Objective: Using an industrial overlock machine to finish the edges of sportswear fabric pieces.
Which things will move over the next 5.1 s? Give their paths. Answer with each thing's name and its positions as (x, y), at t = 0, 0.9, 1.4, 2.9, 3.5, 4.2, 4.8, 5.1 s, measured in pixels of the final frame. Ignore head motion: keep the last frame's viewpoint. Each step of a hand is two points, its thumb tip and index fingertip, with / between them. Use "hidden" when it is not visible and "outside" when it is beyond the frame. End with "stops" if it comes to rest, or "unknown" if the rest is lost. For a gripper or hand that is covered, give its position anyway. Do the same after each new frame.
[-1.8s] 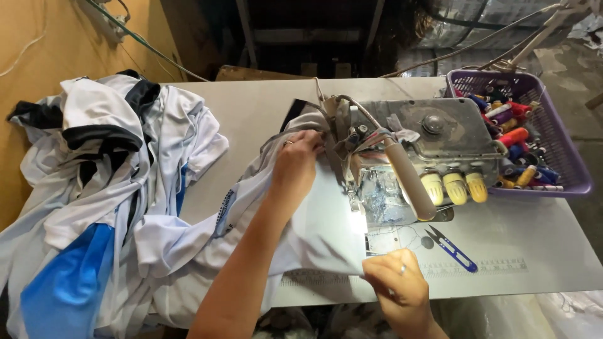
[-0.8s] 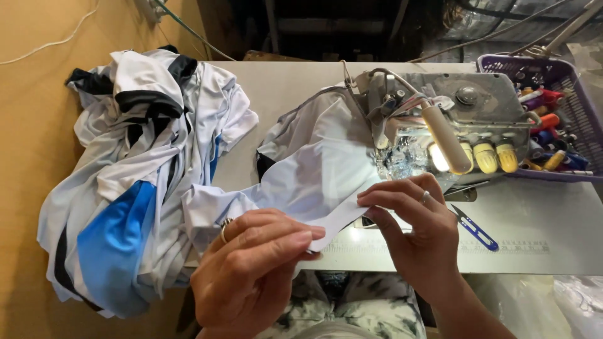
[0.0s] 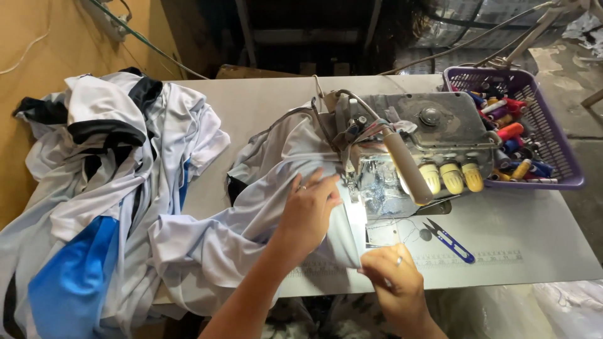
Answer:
white sports jersey with blue panel: (264, 212) (254, 214) (256, 214) (255, 221) (260, 220) (265, 210) (260, 203) (248, 202)
left hand: (335, 200)/(338, 186) (352, 257)/(355, 252) (362, 269)/(351, 264) (352, 261)/(348, 257) (342, 264)/(344, 257) (346, 216)/(345, 205) (339, 176)/(341, 166) (335, 161)/(339, 135)
right hand: (364, 265)/(361, 272) (364, 241)/(352, 239) (359, 264)/(362, 259) (357, 257)/(359, 251) (390, 275)/(370, 270) (368, 302)/(361, 302) (374, 255)/(363, 256) (374, 227)/(361, 235)

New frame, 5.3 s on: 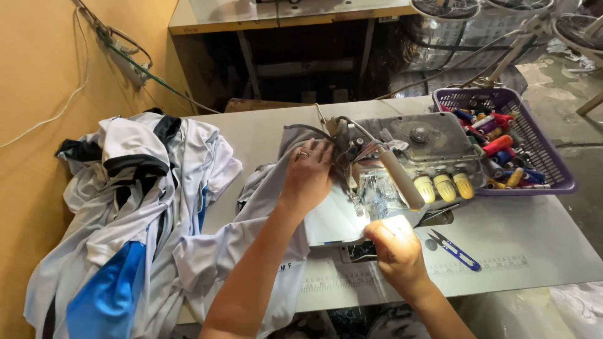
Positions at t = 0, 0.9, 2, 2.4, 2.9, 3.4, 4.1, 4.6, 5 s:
white sports jersey with blue panel: (259, 226) (272, 215) (247, 242) (239, 248) (206, 287) outside (208, 234) (210, 225) (177, 230)
blue thread snips: (457, 251) (457, 251) (402, 254) (355, 214) (459, 249) stops
left hand: (334, 174)/(337, 154) (352, 230)/(352, 229) (307, 194)/(302, 188) (313, 213)/(311, 210) unknown
right hand: (378, 231)/(366, 236) (369, 237)/(363, 230) (402, 261)/(403, 240) (359, 219)/(357, 207) (398, 264)/(398, 243) outside (275, 275)/(266, 269) (270, 287)/(269, 282) (230, 322)/(222, 319)

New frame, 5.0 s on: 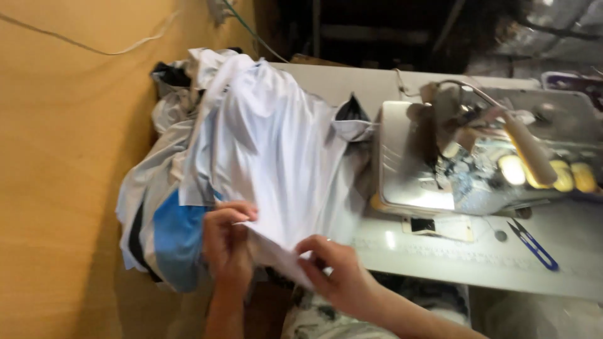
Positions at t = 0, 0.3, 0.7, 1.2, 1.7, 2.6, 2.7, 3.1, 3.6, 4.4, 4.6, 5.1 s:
white sports jersey with blue panel: (278, 160) (315, 163) (335, 159) (343, 162) (338, 164) (357, 172) (370, 168) (361, 161) (360, 168) (350, 168) (355, 166) (368, 167)
left hand: (248, 222)/(252, 221) (427, 181)/(432, 174) (419, 189)/(431, 193) (423, 181)/(433, 171) (427, 173)/(429, 166) (420, 222)/(431, 216) (421, 204)/(418, 213) (411, 169)/(420, 187) (427, 272)/(444, 237) (401, 201)/(400, 193) (409, 214)/(411, 216) (438, 209)/(433, 226)
right hand: (308, 257)/(303, 252) (417, 244)/(406, 218) (432, 219)/(427, 214) (464, 218)/(456, 214) (453, 221)/(445, 217) (486, 247)/(472, 235) (492, 261)/(484, 248) (453, 236)/(453, 229) (468, 218)/(455, 218) (444, 220)/(447, 219) (443, 228)/(443, 222) (450, 241)/(451, 233)

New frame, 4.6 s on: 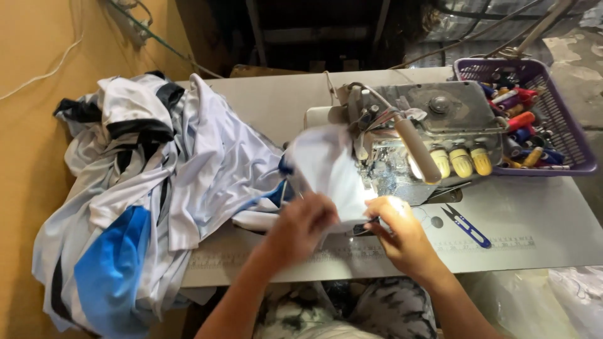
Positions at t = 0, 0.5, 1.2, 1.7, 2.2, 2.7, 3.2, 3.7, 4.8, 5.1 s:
white sports jersey with blue panel: (273, 179) (283, 178) (292, 182) (277, 175) (280, 174) (284, 187) (287, 178) (287, 180) (275, 167) (274, 167)
left hand: (330, 218)/(331, 221) (351, 211)/(350, 228) (288, 165)/(289, 152) (304, 194)/(300, 190) (299, 192)/(298, 190) (346, 210)/(356, 209) (352, 224)/(363, 214) (382, 238)/(392, 234) (352, 181)/(355, 183) (349, 169)/(350, 172)
right hand: (369, 225)/(367, 219) (373, 238)/(371, 229) (369, 208)/(369, 209) (364, 209)/(363, 208) (364, 210)/(366, 209) (377, 238)/(374, 234) (379, 213)/(371, 210) (374, 229)/(374, 218) (385, 214)/(382, 193) (463, 238)/(470, 220)

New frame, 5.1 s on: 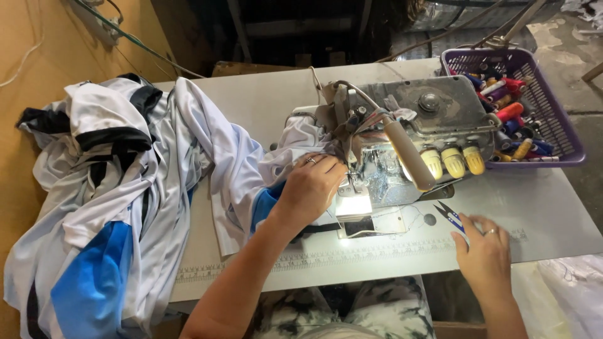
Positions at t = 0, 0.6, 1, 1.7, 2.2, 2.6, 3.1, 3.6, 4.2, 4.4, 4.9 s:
white sports jersey with blue panel: (259, 174) (260, 174) (262, 178) (196, 204) (240, 291) (267, 313) (269, 296) (175, 290) (266, 285) (269, 282) (283, 269)
blue thread snips: (454, 219) (384, 222) (351, 184) (451, 235) stops
left hand: (338, 173)/(339, 176) (307, 186)/(298, 167) (277, 191)/(272, 184) (145, 299)/(134, 323) outside (301, 222)/(297, 209) (317, 210)/(309, 200) outside (286, 179)/(277, 179) (286, 175)/(281, 178) (309, 164)/(304, 160)
right hand: (456, 235)/(462, 216) (384, 227)/(386, 210) (365, 198)/(359, 186) (267, 244)/(260, 226) (275, 236)/(271, 223) (360, 294)/(336, 236) (329, 274)/(326, 271) outside (311, 253)/(308, 243) (313, 252)/(320, 247) (330, 245)/(329, 233)

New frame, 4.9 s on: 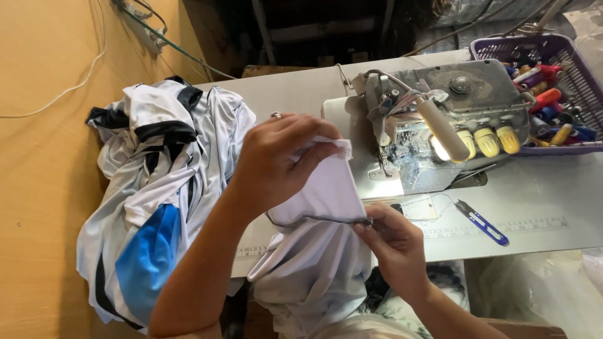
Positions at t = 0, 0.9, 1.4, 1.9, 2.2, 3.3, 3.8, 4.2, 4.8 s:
white sports jersey with blue panel: (316, 245) (328, 236) (327, 234) (326, 235) (328, 238) (352, 230) (358, 232) (355, 241) (342, 242)
blue thread snips: (483, 223) (483, 223) (483, 223) (483, 223) (483, 223) (483, 223) (419, 209) (374, 170) (479, 221)
left hand: (340, 145)/(335, 141) (376, 206)/(391, 187) (380, 204)/(389, 179) (376, 203)/(390, 184) (380, 204)/(384, 184) (354, 138)/(353, 131) (355, 170)/(352, 175) (359, 173)/(355, 174) (281, 261)/(284, 241)
right hand: (358, 227)/(357, 216) (404, 258)/(404, 256) (404, 255)/(404, 255) (404, 244)/(406, 245) (403, 242)/(406, 244) (433, 227)/(435, 214) (403, 210)/(410, 188) (382, 177)/(378, 169) (395, 229)/(391, 233)

